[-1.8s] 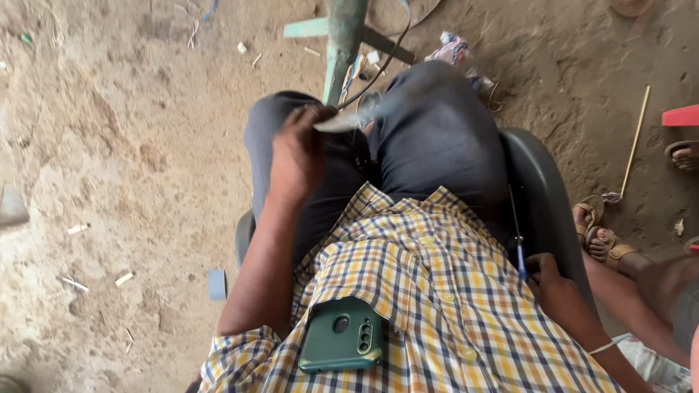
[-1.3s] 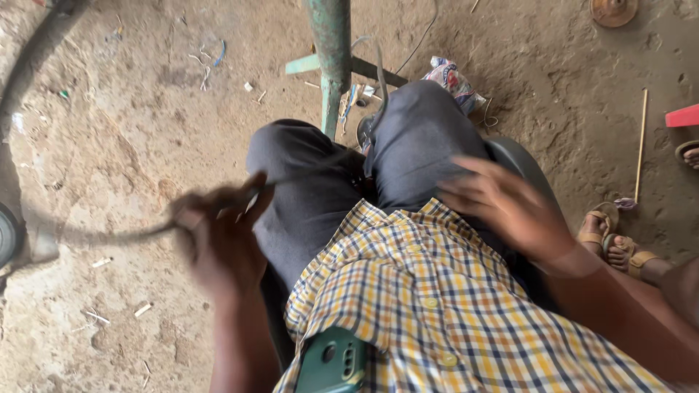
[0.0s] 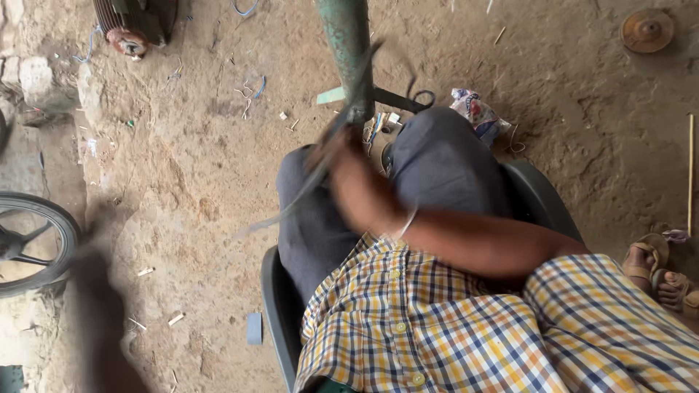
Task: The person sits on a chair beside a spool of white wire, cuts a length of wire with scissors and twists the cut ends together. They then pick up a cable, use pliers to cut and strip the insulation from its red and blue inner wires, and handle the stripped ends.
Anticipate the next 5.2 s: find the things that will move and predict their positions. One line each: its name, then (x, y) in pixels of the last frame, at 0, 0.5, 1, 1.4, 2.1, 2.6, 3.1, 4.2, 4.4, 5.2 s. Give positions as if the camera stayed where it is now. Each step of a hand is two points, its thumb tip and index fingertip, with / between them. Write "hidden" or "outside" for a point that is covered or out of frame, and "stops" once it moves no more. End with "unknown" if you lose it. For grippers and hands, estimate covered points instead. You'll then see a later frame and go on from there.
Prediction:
long dark grey cable: (322, 169) (310, 193) (303, 196) (342, 156) (351, 124) (375, 163) (365, 169) (319, 145) (321, 144) (303, 164)
red-handled pliers: hidden hidden hidden hidden hidden hidden hidden hidden (386, 172) (397, 144)
left hand: (136, 264)/(135, 230) (260, 254)/(266, 225) (209, 249)/(205, 228) (320, 148)/(330, 144) (322, 161)/(349, 162) (362, 185)/(361, 172) (347, 186)/(347, 180) (314, 162)/(323, 148) (319, 163)/(326, 149) (270, 157)/(310, 142)
right hand: (340, 156)/(328, 162) (384, 109)/(337, 136) (348, 138)/(332, 142) (342, 202)/(336, 191) (402, 92)/(398, 92) (409, 83)/(388, 82) (390, 103)/(376, 111) (368, 179)/(369, 160) (377, 137)/(385, 134) (402, 184)/(395, 169)

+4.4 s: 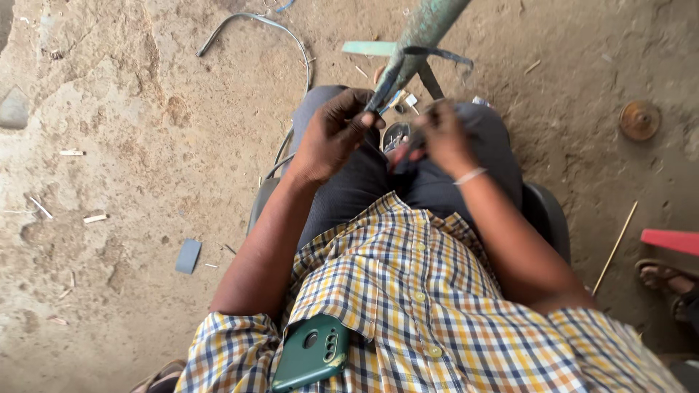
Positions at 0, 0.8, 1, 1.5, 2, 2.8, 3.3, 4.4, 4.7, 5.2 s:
long dark grey cable: (380, 96) (354, 109) (371, 94) (374, 94) (344, 95) (358, 102) (327, 111) (298, 119) (291, 125) (277, 123)
red-handled pliers: (408, 151) (442, 129) (428, 145) (411, 144) (374, 118) (385, 143) (361, 134) (329, 134) (325, 138) (320, 134)
left hand: (372, 115)/(380, 103) (328, 86)/(367, 89) (359, 102)/(371, 103) (368, 105)/(373, 117) (347, 107)/(346, 114) (352, 127)/(354, 117) (334, 116)/(329, 110) (310, 121)/(302, 116) (307, 127)/(295, 122) (290, 126)/(284, 115)
right hand: (418, 113)/(423, 113) (433, 169)/(426, 152) (441, 168)/(420, 159) (427, 183)/(410, 152) (388, 158)/(375, 132) (372, 162)/(381, 148) (369, 168)/(366, 130) (336, 183)/(343, 177) (330, 175)/(341, 167) (331, 160)/(334, 154)

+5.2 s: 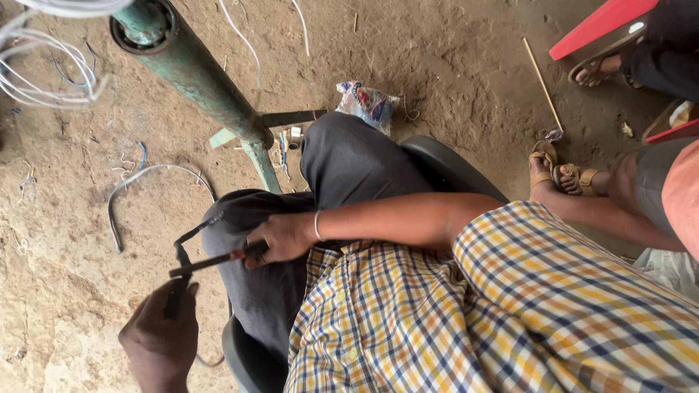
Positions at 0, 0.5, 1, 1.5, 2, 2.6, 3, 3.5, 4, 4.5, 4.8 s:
long dark grey cable: (177, 293) (146, 276) (161, 232) (148, 235) (174, 233) (173, 220) (139, 274) (174, 379) (173, 317) (180, 326) (183, 325)
red-handled pliers: (222, 260) (215, 253) (243, 226) (222, 221) (213, 214) (216, 223) (212, 218) (270, 175) stops
left hand: (189, 284)/(176, 281) (143, 287)/(142, 283) (163, 256)/(173, 245) (146, 250)/(175, 242) (167, 238)/(194, 228) (168, 234)/(191, 228) (110, 285)/(135, 266) (10, 375)/(11, 352) (78, 335)/(91, 309) (85, 313)/(98, 302) (93, 317)/(102, 304)
right hand: (246, 271)/(251, 257) (242, 269)/(227, 250) (265, 244)/(252, 229) (253, 241)/(237, 225) (247, 236)/(234, 224) (234, 244)/(249, 231) (213, 226)/(240, 245) (277, 193)/(286, 212) stops

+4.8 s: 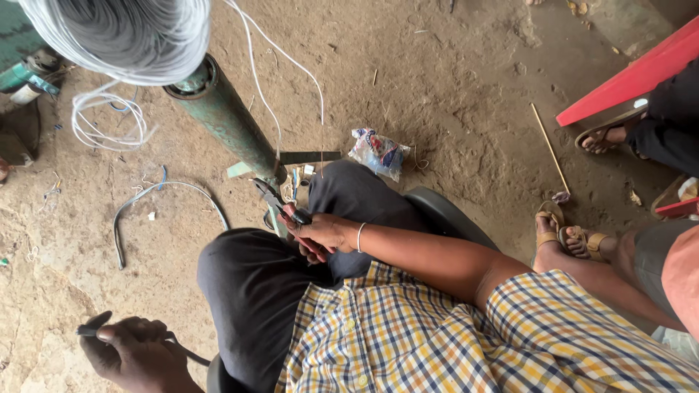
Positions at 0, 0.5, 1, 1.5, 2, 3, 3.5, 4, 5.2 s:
long dark grey cable: (180, 348) (131, 308) (205, 258) (205, 255) (206, 262) (165, 281) (159, 295) (155, 285) (165, 281)
red-handled pliers: (286, 209) (288, 206) (276, 236) (275, 232) (274, 233) (235, 262) (232, 295) (227, 272) (244, 274)
left hand: (95, 328)/(106, 316) (143, 317)/(140, 297) (204, 268)/(211, 249) (205, 265)/(210, 243) (209, 273)/(210, 252) (164, 293)/(170, 270) (152, 308)/(159, 282) (148, 298)/(163, 283) (154, 296)/(169, 278)
right hand: (290, 226)/(295, 241) (292, 223)/(302, 240) (297, 254)/(282, 245) (297, 257)/(287, 237) (297, 254)/(288, 232) (260, 285)/(251, 257) (255, 311)/(247, 313) (250, 292)/(235, 264) (273, 293)/(284, 292)

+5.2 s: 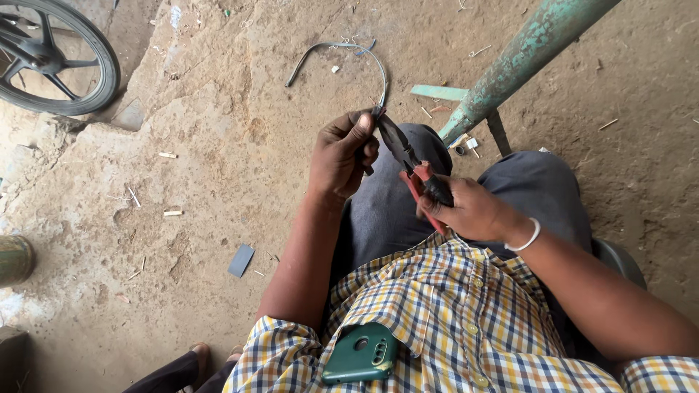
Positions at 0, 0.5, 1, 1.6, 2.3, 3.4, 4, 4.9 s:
long dark grey cable: (377, 114) (377, 112) (375, 115) (377, 109) (372, 114) (388, 102) (365, 111) (377, 112)
red-handled pliers: (413, 166) (418, 153) (412, 169) (415, 155) (407, 171) (425, 145) (402, 172) (421, 174)
left hand: (363, 116)/(378, 114) (368, 115)/(378, 118) (359, 118)/(380, 114) (366, 115)/(379, 115) (359, 119)/(376, 123) (380, 107)/(391, 110) (359, 110)/(373, 112) (365, 114)/(381, 109)
right hand: (422, 201)/(420, 209) (425, 184)/(426, 156) (420, 195)/(402, 191) (417, 187)/(422, 152) (413, 199)/(397, 189) (429, 179)/(433, 145) (411, 201)/(395, 195) (451, 193)/(408, 198)

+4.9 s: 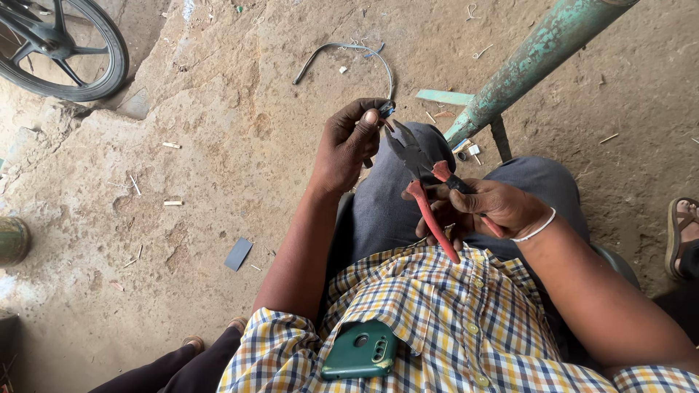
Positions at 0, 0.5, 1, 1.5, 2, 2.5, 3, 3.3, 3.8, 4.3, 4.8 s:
long dark grey cable: (386, 110) (376, 108) (370, 137) (383, 132) (388, 129) (346, 126) (366, 130) (357, 113) (350, 104) (367, 129) (364, 120)
red-handled pliers: (426, 175) (409, 172) (394, 169) (396, 160) (398, 152) (385, 154) (381, 151) (390, 155) (389, 153) stops
left hand: (374, 112)/(390, 108) (370, 109)/(377, 104) (367, 103)/(381, 116) (367, 97)/(380, 105) (368, 98)/(370, 95) (311, 57)/(319, 83) (330, 78)/(334, 86) (343, 78)/(351, 92) (308, 60)/(319, 78) (324, 79)/(332, 95) (334, 88)/(332, 86)
right hand: (456, 195)/(411, 199) (422, 194)/(411, 210) (404, 168)/(387, 188) (396, 165)/(393, 172) (397, 164)/(401, 171) (392, 170)/(391, 181) (392, 171)/(385, 173) (402, 172)/(382, 178) (398, 171)/(396, 178) (398, 172)/(387, 176) (399, 175)/(382, 176)

